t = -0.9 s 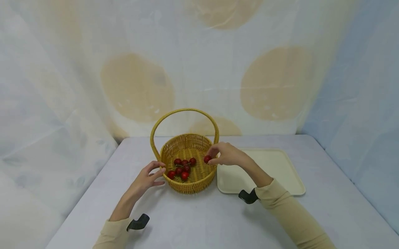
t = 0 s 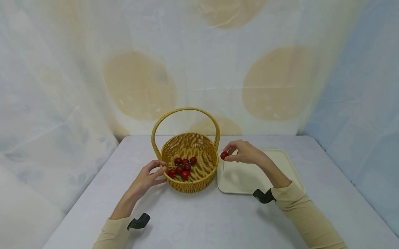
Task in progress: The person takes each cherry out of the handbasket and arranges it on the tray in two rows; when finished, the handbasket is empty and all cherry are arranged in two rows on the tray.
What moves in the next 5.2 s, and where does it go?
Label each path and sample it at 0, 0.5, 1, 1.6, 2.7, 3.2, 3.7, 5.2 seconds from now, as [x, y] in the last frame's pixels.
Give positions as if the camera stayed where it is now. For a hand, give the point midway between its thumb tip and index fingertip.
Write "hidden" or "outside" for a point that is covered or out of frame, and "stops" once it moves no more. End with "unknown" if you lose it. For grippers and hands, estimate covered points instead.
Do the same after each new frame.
right hand: [226, 157] [230, 156] [230, 155] [226, 152] [226, 152] [228, 150] [230, 148] [206, 155]

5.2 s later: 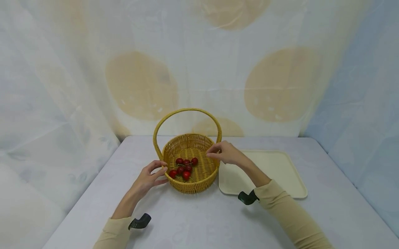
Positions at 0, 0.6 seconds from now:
right hand: [207, 156] [199, 158]

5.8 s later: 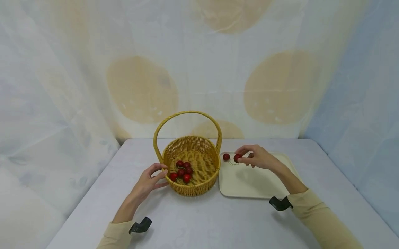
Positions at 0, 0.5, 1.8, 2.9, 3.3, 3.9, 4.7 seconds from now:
right hand: [238, 158] [240, 156] [235, 154] [237, 148] [229, 149] [214, 153] [192, 167]

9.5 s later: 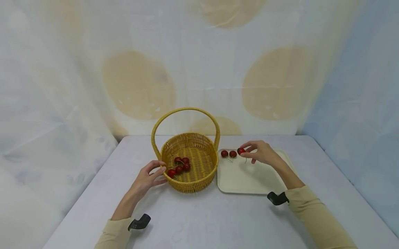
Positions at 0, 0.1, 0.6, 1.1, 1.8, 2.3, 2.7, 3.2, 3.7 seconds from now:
right hand: [242, 152] [243, 151] [245, 149] [241, 150] [241, 152] [242, 146] [235, 146] [219, 150] [201, 155]

